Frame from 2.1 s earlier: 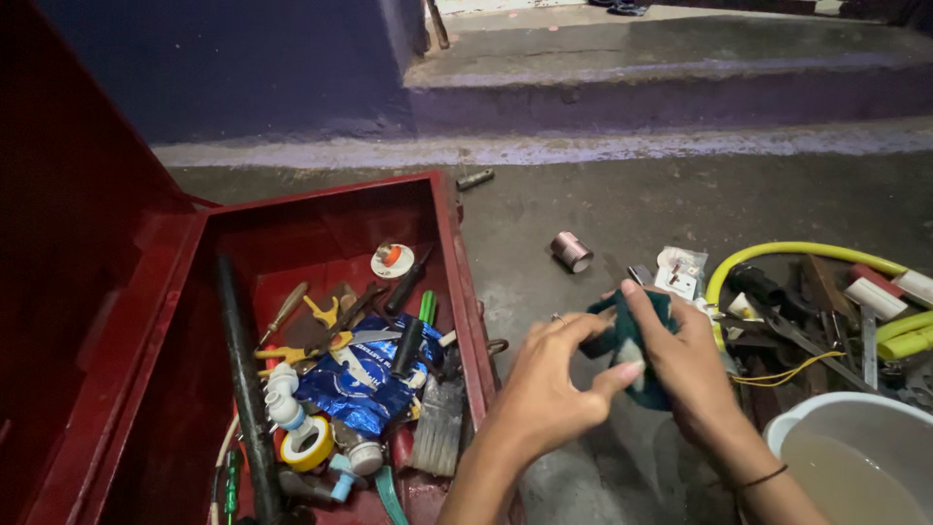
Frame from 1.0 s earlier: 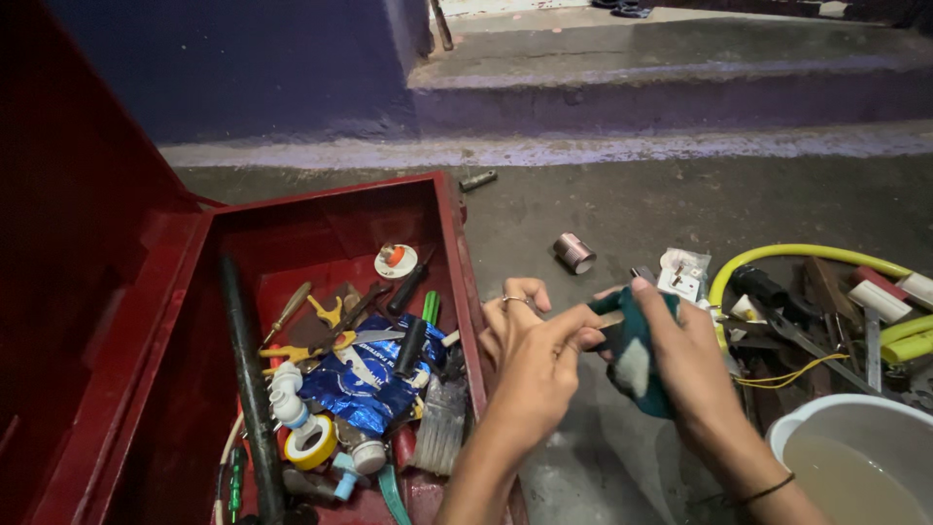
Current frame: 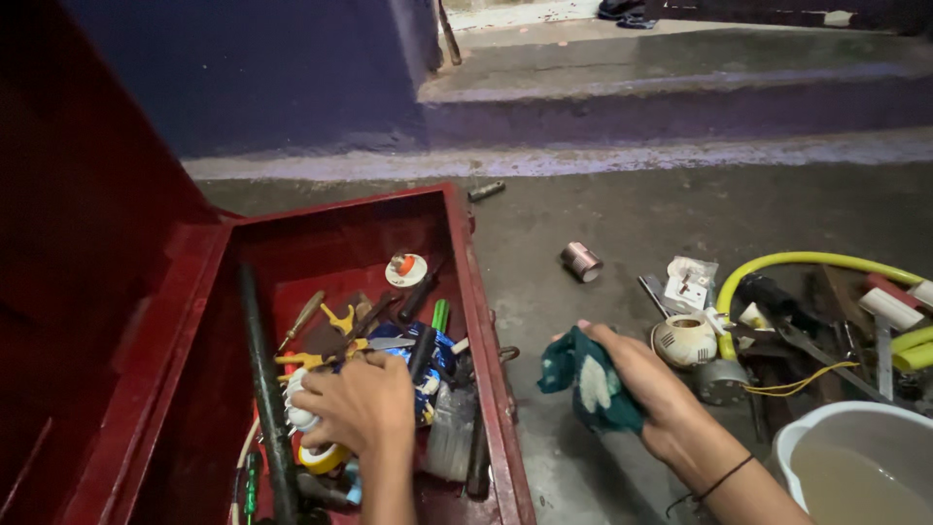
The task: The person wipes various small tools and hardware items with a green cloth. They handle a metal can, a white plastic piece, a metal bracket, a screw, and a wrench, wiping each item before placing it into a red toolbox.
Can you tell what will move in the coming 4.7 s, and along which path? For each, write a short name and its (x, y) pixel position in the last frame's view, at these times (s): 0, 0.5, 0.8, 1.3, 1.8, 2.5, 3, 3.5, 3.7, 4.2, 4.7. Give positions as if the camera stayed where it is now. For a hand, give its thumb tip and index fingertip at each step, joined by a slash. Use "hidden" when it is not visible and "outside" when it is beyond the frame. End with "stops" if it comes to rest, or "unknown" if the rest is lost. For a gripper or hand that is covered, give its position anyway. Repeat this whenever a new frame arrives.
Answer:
green cloth: (589, 381) (672, 322) (700, 304) (696, 326) (707, 328) (664, 353) (624, 363) (614, 366) (600, 368) (593, 364) (609, 367)
narrow brown tape roll: (451, 312) (390, 345) stops
wide patterned cylindrical roll: (582, 261) (582, 261) (582, 261) (580, 260) (560, 279) (600, 361) (575, 364) (564, 361) (554, 360) stops
left hand: (372, 359)/(363, 384) (479, 274)/(466, 228) (542, 281)/(564, 229) (559, 280)/(575, 248) (567, 305)/(571, 288) (585, 354)/(588, 322) (559, 367)/(564, 343) (554, 370)/(558, 345) (552, 368)/(555, 340) (547, 360)/(557, 340) (548, 350)/(539, 337)
right hand: (585, 322)/(557, 346) (668, 269)/(641, 292) (688, 253)/(679, 289) (675, 271)/(670, 304) (687, 275)/(679, 306) (653, 297)/(634, 306) (605, 346)/(601, 326) (595, 358)/(590, 333) (580, 379)/(574, 343) (574, 370)/(572, 337) (586, 365)/(582, 331)

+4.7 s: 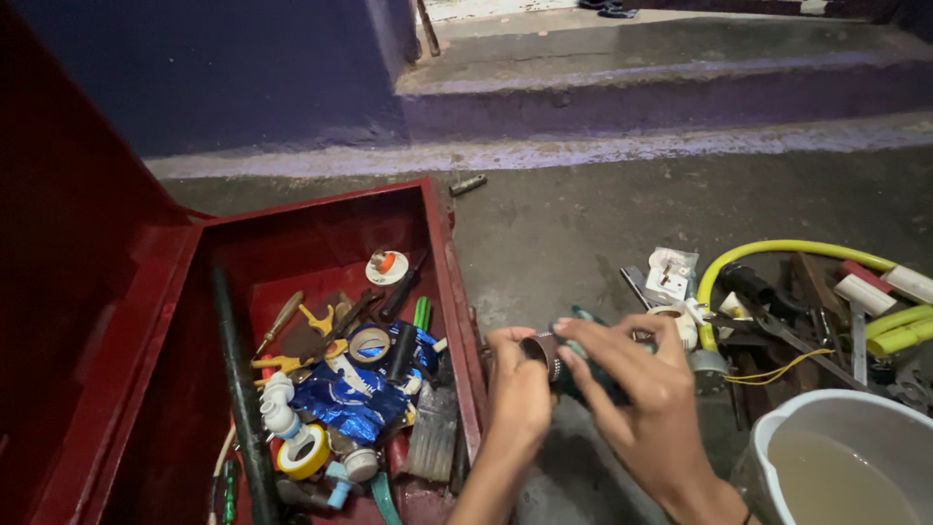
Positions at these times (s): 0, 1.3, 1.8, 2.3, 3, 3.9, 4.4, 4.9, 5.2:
green cloth: (595, 362) (612, 349) (616, 354) (594, 357) (594, 367) (610, 323) (595, 346) (632, 322) (722, 276)
wide patterned cylindrical roll: (542, 356) (577, 350) (578, 363) (558, 376) (565, 367) (462, 288) (396, 333) (346, 366) (346, 366)
left hand: (534, 345)/(526, 331) (550, 324)/(573, 332) (551, 337)/(582, 354) (537, 323)/(577, 331) (542, 306)/(602, 344) (424, 272)/(461, 275) (374, 378)/(327, 345) (458, 279)/(442, 247) (635, 290)/(640, 253)
right hand: (571, 360)/(567, 325) (601, 336)/(600, 305) (606, 340)/(600, 312) (571, 375)/(567, 340) (565, 369)/(577, 325) (642, 258)/(613, 279) (613, 285)/(588, 298) (655, 266)/(631, 282) (741, 225)/(724, 240)

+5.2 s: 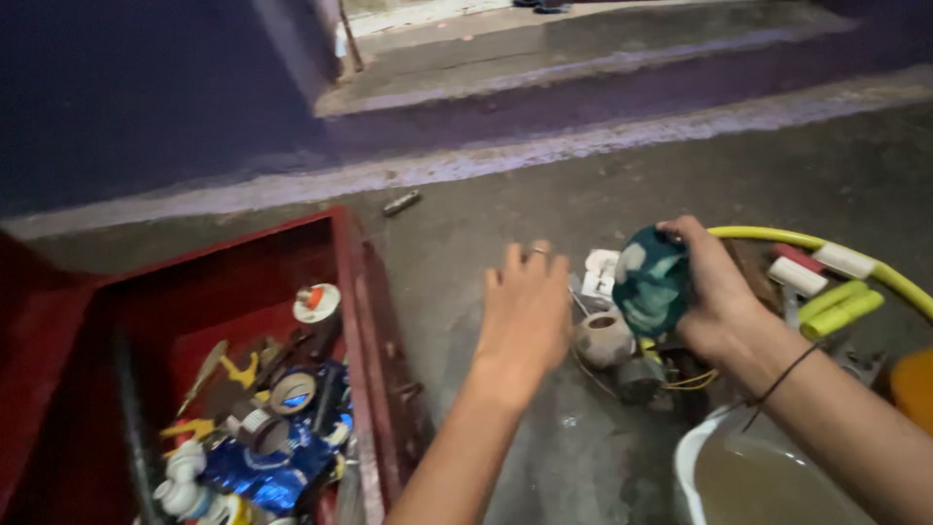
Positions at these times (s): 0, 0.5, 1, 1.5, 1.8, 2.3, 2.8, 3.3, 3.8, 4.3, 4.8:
green cloth: (650, 281) (689, 293) (681, 303) (628, 332) (540, 369) (507, 392) (513, 375) (520, 374) (534, 392) stops
white plug adapter: (601, 276) (577, 303) (551, 333) (521, 369) (487, 383) (474, 382) (481, 366) (487, 363) (494, 375) (495, 385) (495, 391)
left hand: (562, 305)/(564, 265) (600, 305)/(606, 277) (552, 372)/(537, 333) (482, 327)/(539, 339) (457, 344)/(502, 362) (449, 338)/(518, 355) (442, 334)/(507, 328) (442, 328)/(506, 320) (459, 341)/(514, 351) (456, 339)/(515, 354) (453, 337)/(512, 354)
right hand: (663, 227)/(649, 243) (699, 246)/(687, 256) (688, 248)/(676, 258) (634, 278)/(613, 285) (528, 378)/(528, 319) (469, 409)/(486, 368) (472, 391)/(489, 362) (478, 394)/(485, 348) (497, 375)/(491, 350) (494, 378)/(488, 348) (496, 385)/(488, 349)

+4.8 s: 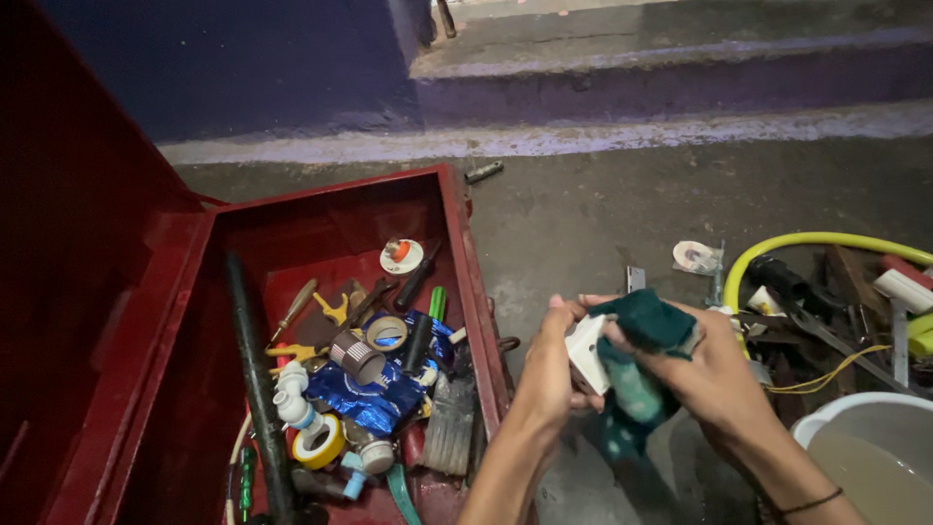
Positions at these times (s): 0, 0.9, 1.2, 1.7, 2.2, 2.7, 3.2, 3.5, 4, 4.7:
green cloth: (643, 357) (632, 367) (637, 363) (625, 369) (606, 356) (618, 354) (631, 355) (645, 339) (645, 356) (650, 358)
white plug adapter: (588, 353) (575, 367) (583, 363) (579, 350) (564, 336) (572, 338) (575, 367) (585, 337) (592, 343) (586, 355)
left hand: (554, 296)/(607, 321) (542, 303)/(606, 330) (542, 300)/(579, 322) (539, 291)/(601, 326) (519, 285)/(592, 303) (525, 274)/(594, 301) (556, 283)/(578, 302) (585, 282)/(549, 293) (593, 293)/(608, 306) (611, 322)/(621, 314)
right hand: (606, 341)/(591, 310) (597, 350)/(602, 343) (588, 376)/(600, 354) (577, 374)/(591, 349) (572, 382)/(568, 338) (582, 382)/(585, 352) (599, 342)/(618, 337) (631, 339)/(612, 303) (609, 372)/(617, 335) (613, 371)/(635, 342)

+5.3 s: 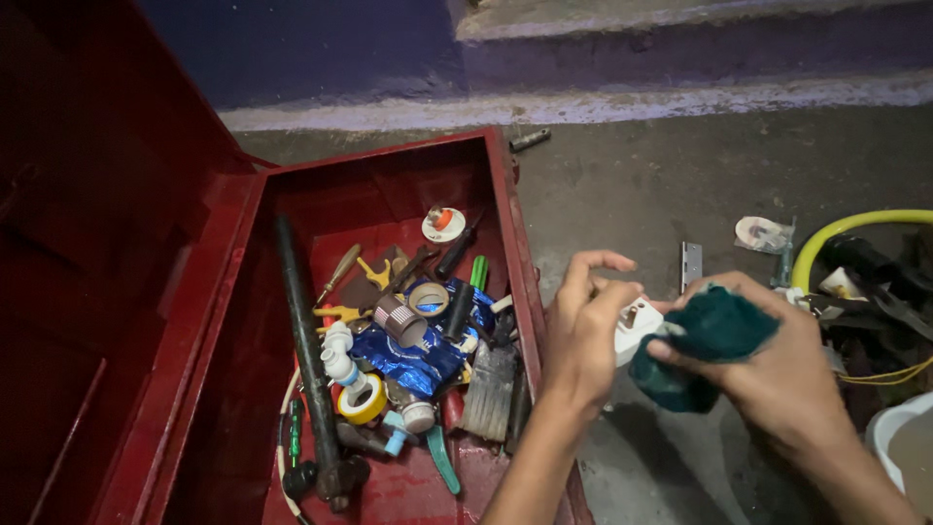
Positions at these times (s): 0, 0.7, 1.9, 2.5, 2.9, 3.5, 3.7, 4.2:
green cloth: (700, 344) (682, 346) (613, 358) (505, 351) (492, 357) (505, 352) (482, 377) (493, 375)
white plug adapter: (636, 328) (615, 317) (506, 346) (456, 356) (456, 353) (465, 357) stops
left hand: (624, 283)/(629, 264) (610, 280)/(585, 243) (488, 304)/(472, 289) (440, 319)/(437, 302) (441, 319)/(436, 308) (450, 324)/(441, 305) (444, 317)/(435, 309) (445, 310)/(441, 303)
right hand: (653, 355)/(678, 315) (630, 349)/(651, 323) (597, 322)/(594, 303) (480, 336)/(503, 333) (460, 344)/(492, 347) (478, 342)/(510, 351) (451, 380)/(482, 363) (458, 375)/(488, 366)

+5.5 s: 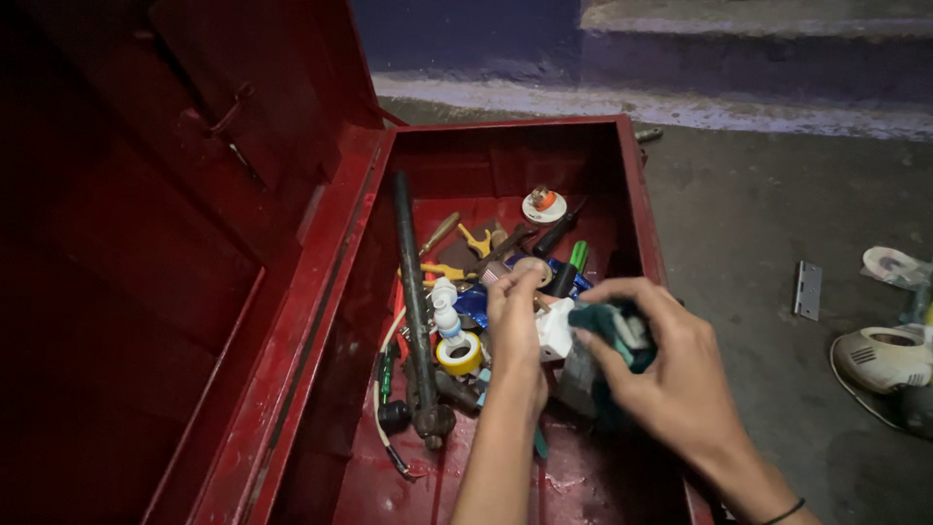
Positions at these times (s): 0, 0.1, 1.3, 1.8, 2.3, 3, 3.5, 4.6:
green cloth: (612, 344) (594, 356) (619, 351) (622, 354) (615, 351) (598, 367) (610, 347) (603, 362)
white plug adapter: (554, 331) (553, 322) (557, 341) (567, 351) (559, 339) (544, 319) (540, 323) (537, 326)
left hand: (535, 268)/(530, 272) (540, 268)/(531, 273) (507, 265)/(539, 252) (555, 275)/(575, 259) (524, 271)/(534, 238) (489, 271)/(494, 254) (482, 274)/(500, 251) (462, 276)/(495, 276)
right hand: (586, 338)/(594, 300) (593, 365)/(574, 332) (589, 332)/(599, 305) (591, 337)/(631, 322) (588, 336)/(622, 321) (579, 373)/(585, 345) (607, 361)/(605, 322) (583, 373)/(571, 343)

